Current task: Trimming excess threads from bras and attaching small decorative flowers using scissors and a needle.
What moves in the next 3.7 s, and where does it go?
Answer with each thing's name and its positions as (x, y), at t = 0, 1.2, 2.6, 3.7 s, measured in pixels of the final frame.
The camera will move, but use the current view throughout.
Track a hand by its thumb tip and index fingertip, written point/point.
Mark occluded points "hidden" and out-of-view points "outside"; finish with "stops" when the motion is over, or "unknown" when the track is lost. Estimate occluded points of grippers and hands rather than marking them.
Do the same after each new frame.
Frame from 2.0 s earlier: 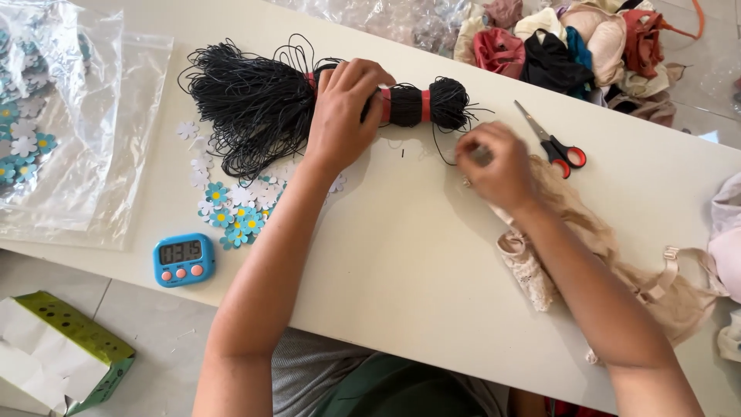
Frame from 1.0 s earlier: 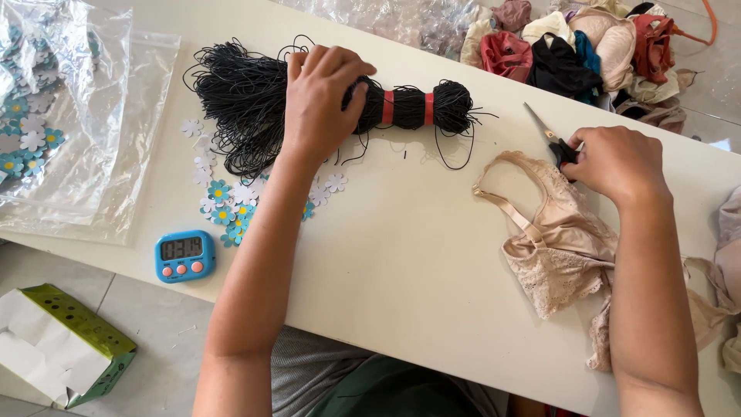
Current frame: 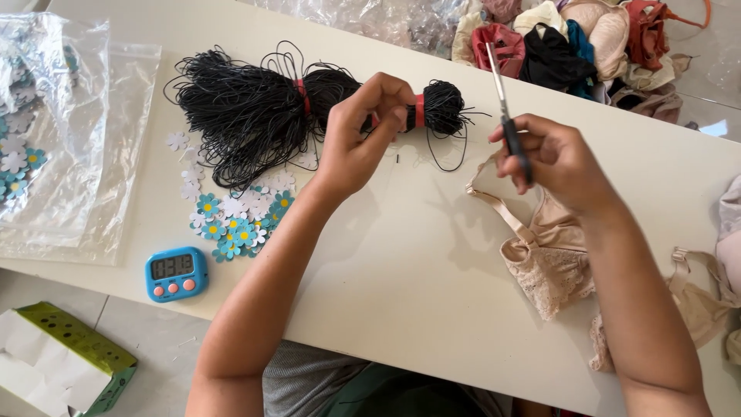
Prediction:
black and red scissors: (507, 120) (461, 145) (466, 123) (599, 63)
left hand: (395, 113)/(410, 108) (393, 115)/(390, 88) stops
right hand: (501, 164)/(495, 145) (475, 161)/(457, 181) (474, 157)/(456, 158) (620, 83)/(567, 91)

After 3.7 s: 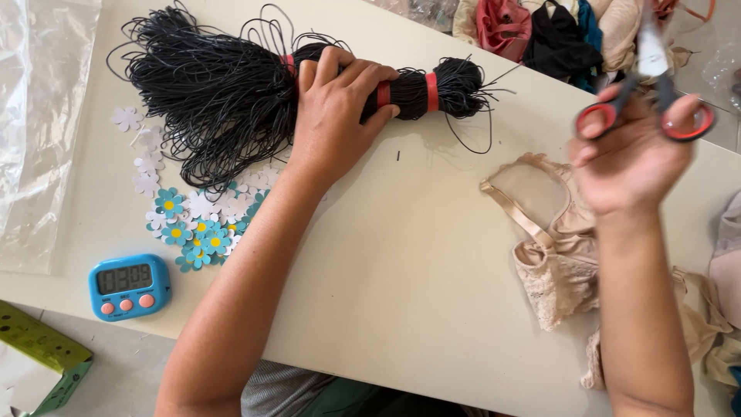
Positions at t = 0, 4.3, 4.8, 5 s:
bundle of black cord with red bands: (289, 90) (306, 71) (333, 81) (333, 81)
black and red scissors: (648, 72) (583, 143) stops
left hand: (396, 107)/(392, 76) (248, 27)/(248, 64) outside/(178, 2) (379, 101)/(371, 42)

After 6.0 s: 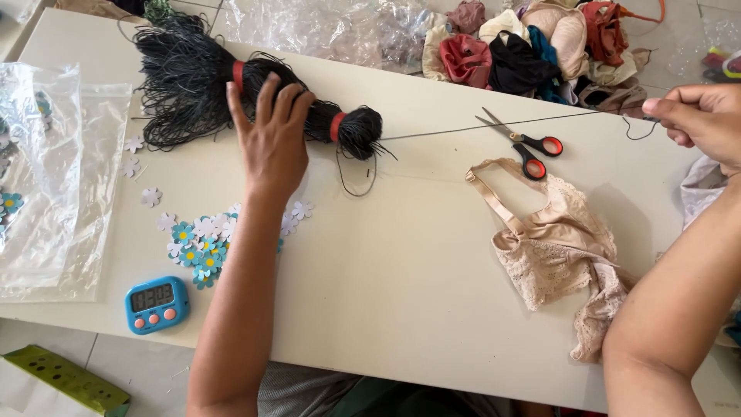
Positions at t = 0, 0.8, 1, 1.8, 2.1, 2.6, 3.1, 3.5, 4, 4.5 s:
bundle of black cord with red bands: (249, 93) (284, 102) (236, 57) (207, 72) stops
black and red scissors: (520, 140) (520, 140) (520, 140) (520, 140) (520, 140) (524, 140) (490, 102) (457, 133) (478, 111) (495, 106)
single black cord strand: (533, 120) (585, 129) (551, 117) (462, 183) (435, 186) (428, 189) (434, 191) (424, 180) (424, 183) (397, 123)
left hand: (289, 129)/(312, 98) (374, 130)/(381, 109) (316, 83)/(332, 66) (444, 190)/(463, 174) (413, 165)/(420, 159) (400, 173)/(397, 169) (418, 180)/(418, 178) (402, 169)/(397, 161) (415, 168)/(423, 158) (390, 130)/(395, 131)
right hand: (644, 102)/(664, 125) (648, 99)/(666, 115) (653, 99)/(673, 116) (506, 145)/(499, 128) (545, 137)/(536, 128) (542, 153)/(543, 149) (516, 118)/(488, 106) (447, 183)/(446, 147) (442, 152)/(455, 133) (471, 145)/(480, 130)

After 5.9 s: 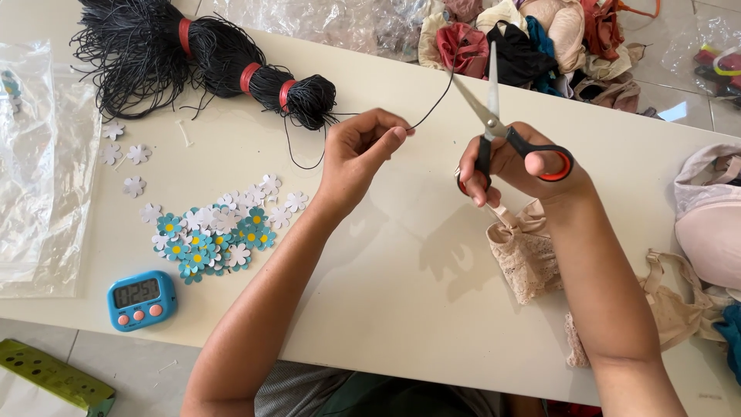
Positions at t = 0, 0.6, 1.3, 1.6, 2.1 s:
black and red scissors: (496, 131) (452, 160) (455, 124) (453, 120) (461, 111)
single black cord strand: (415, 126) (400, 127) (402, 96) (418, 107) (409, 98)
left hand: (403, 131)/(410, 130) (403, 136)/(404, 101) (385, 114)/(413, 129) (404, 132)/(427, 154) (383, 114)/(400, 136)
right hand: (531, 172)/(467, 177) (472, 205)/(439, 197) (491, 144)/(427, 163) (486, 132)/(424, 159) (503, 115)/(437, 149)

